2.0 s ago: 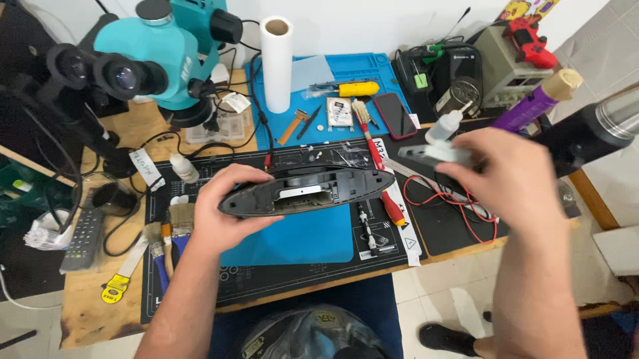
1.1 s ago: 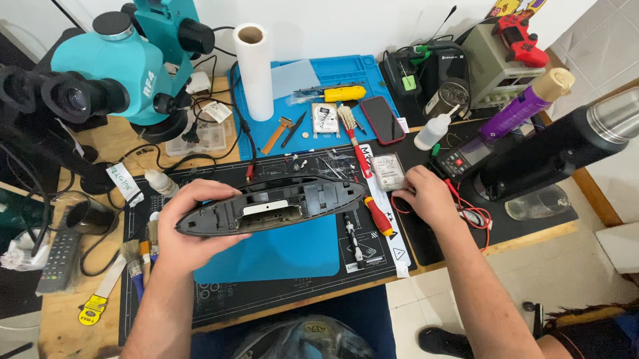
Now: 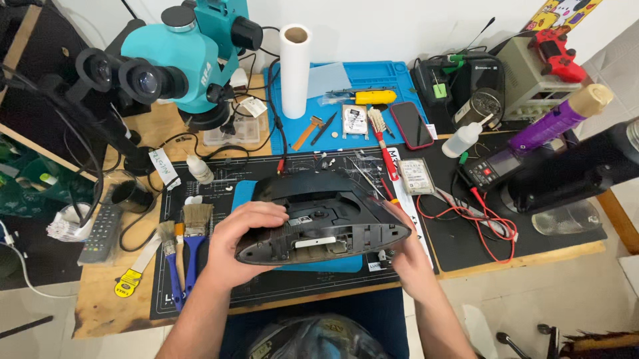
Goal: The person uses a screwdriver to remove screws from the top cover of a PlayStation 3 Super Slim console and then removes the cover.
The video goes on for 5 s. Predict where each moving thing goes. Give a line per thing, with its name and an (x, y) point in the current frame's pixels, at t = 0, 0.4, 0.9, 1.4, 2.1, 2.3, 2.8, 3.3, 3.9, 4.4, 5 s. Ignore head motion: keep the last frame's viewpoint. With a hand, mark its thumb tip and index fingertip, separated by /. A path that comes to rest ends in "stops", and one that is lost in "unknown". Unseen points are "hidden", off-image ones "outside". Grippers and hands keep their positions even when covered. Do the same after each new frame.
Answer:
black PlayStation 3 Super Slim console: (319, 219) (323, 239) (316, 228) (310, 224) (318, 219) (321, 227) (298, 198) (297, 192) (295, 188) (318, 266) (320, 270)
black and silver screwdriver: (382, 257) (382, 257) (382, 257) (382, 257) (382, 257) (382, 257) (382, 257) (465, 195) (470, 129) (422, 193) hidden
left hand: (282, 260)/(280, 225) (289, 289)/(245, 211) (255, 270)/(243, 209) (272, 249)/(250, 211) (292, 279)/(258, 213) (283, 264)/(255, 218) (271, 237)/(236, 193) (269, 226)/(236, 189) (269, 220)/(238, 187) (244, 276)/(276, 276) (263, 292)/(285, 287)
right hand: (401, 260)/(385, 211) (414, 233)/(364, 225) (368, 257)/(363, 226) (350, 257)/(355, 217) (437, 248)/(371, 196) (431, 251)/(375, 193) (367, 247)/(386, 225) (475, 191)/(491, 188) (486, 125)/(514, 108) (409, 201)/(408, 192) (381, 172)/(389, 174)

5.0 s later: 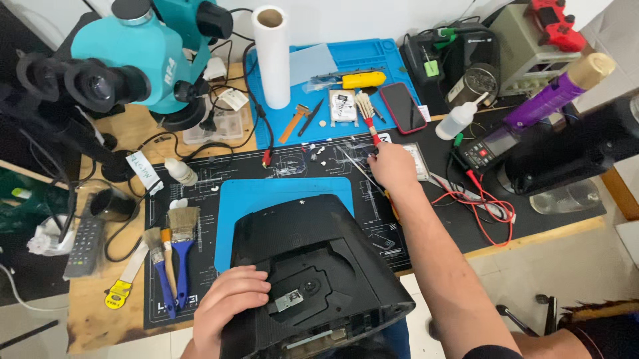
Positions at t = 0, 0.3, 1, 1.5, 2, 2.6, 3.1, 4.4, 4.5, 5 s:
black PlayStation 3 Super Slim console: (308, 274) (306, 276) (298, 264) (296, 265) (299, 280) (301, 243) (304, 243) (303, 235) stops
black and silver screwdriver: hidden hidden hidden (361, 169) (388, 296) (367, 260) (360, 249) (360, 274) stops
left hand: (248, 303)/(272, 295) (244, 297)/(269, 292) (229, 295)/(252, 274) (226, 292)/(247, 271) (187, 273)/(221, 246) (237, 259)/(238, 221) (261, 253)/(253, 223) (277, 284)/(255, 248) (277, 282)/(255, 245) (276, 251)/(229, 201)
right hand: (371, 159)/(380, 160) (356, 157)/(368, 158) (341, 156)/(341, 155) (355, 168)/(350, 169) (367, 292)/(359, 249) (347, 269)/(352, 222) (339, 265)/(354, 220) (348, 307)/(358, 235) stops

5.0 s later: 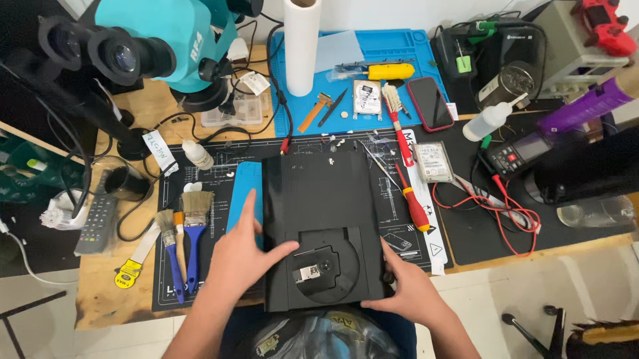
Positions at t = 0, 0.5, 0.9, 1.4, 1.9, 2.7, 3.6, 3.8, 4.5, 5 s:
black and silver screwdriver: (388, 276) (390, 277) (390, 277) (395, 278) hidden hidden (384, 296) (399, 288) (392, 290) (404, 290)
left hand: (296, 245)/(250, 189) (302, 233)/(256, 167) (296, 270)/(262, 224) (306, 312)/(300, 275) (313, 311)/(303, 298) (318, 311)/(306, 299) (312, 314)/(304, 283) (293, 317)/(264, 247) (292, 316)/(261, 253) (296, 315)/(269, 249)
right hand: (362, 308)/(378, 235) (362, 307)/(377, 234) (362, 310)/(382, 240) (365, 312)/(384, 235) (357, 303)/(352, 286) (352, 304)/(351, 291) (357, 309)/(361, 275) (367, 306)/(393, 242) (363, 306)/(385, 245) (373, 305)/(387, 248)

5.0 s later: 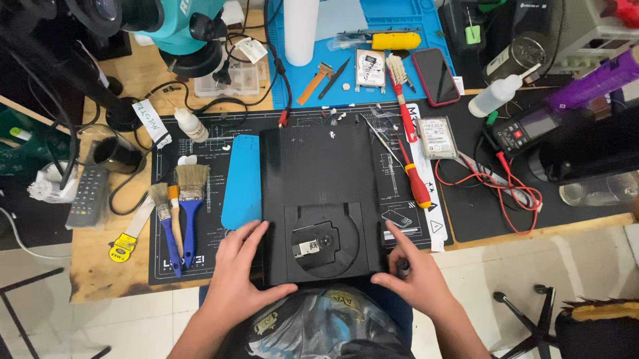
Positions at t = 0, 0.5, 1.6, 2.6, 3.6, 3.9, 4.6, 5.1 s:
black PlayStation 3 Super Slim console: (319, 203) (321, 204) (323, 204) (324, 203) (310, 214) (317, 215) (314, 213) (315, 211)
black and silver screwdriver: (402, 264) (398, 258) (387, 247) (387, 269) (396, 172) (386, 165) (396, 241) (396, 237)
left hand: (294, 288)/(267, 223) (303, 287)/(285, 208) (311, 292)/(295, 200) (294, 145)/(276, 125) (253, 270)/(223, 248) (261, 280)/(233, 257) (275, 241)/(232, 194) (277, 242)/(235, 190)
right hand: (372, 279)/(387, 223) (367, 282)/(382, 218) (357, 284)/(369, 197) (363, 275)/(379, 230) (372, 182)/(368, 157) (363, 178)/(368, 153) (366, 264)/(390, 201) (365, 259)/(385, 198)

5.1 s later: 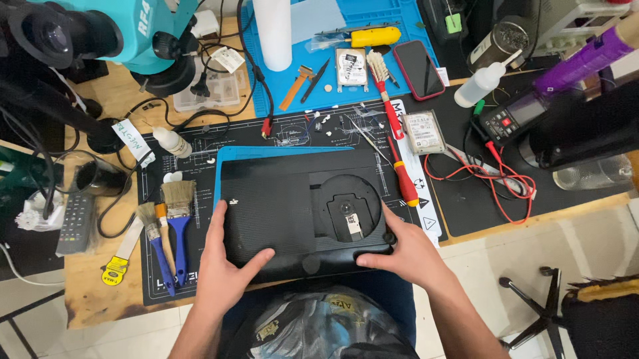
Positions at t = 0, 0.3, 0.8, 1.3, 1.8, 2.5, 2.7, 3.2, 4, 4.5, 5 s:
black and silver screwdriver: (389, 237) (387, 236) (389, 244) (392, 250) (391, 251) (390, 251) (391, 251) (391, 252) (390, 253) (389, 248) (383, 236)
left hand: (268, 253)/(222, 203) (266, 245)/(222, 203) (261, 236)/(218, 197) (243, 241)/(226, 208) (299, 258)/(288, 217) (263, 244)/(245, 223) (264, 245)/(244, 220) (263, 245)/(242, 209) (286, 262)/(269, 217) (248, 245)/(218, 211) (246, 234)/(212, 203)

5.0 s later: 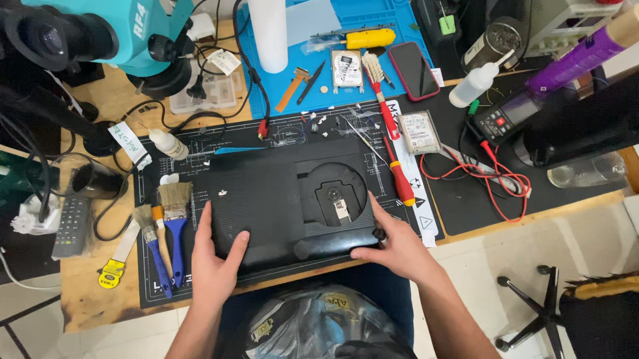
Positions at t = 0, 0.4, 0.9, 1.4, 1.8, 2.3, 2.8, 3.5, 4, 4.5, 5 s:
black and silver screwdriver: (379, 234) (381, 235) (379, 236) (378, 241) (379, 241) (360, 238) (343, 241) (379, 224) (379, 224) (386, 230) (382, 238)
left hand: (243, 235)/(208, 204) (264, 231)/(240, 193) (307, 230)/(291, 193) (308, 227)/(297, 190) (314, 227)/(306, 189) (314, 225)/(302, 195) (292, 235)/(282, 202) (304, 210)/(277, 183) (302, 213)/(277, 175) (261, 233)/(237, 194) (287, 238)/(269, 196)
right hand: (353, 255)/(367, 191) (349, 257)/(367, 192) (352, 258)/(373, 193) (352, 256)/(367, 195) (350, 256)/(371, 194) (339, 253)/(351, 198) (331, 253)/(331, 211) (359, 224)/(376, 227) (358, 225)/(376, 228) (361, 235)/(375, 202) (356, 246)/(372, 199)

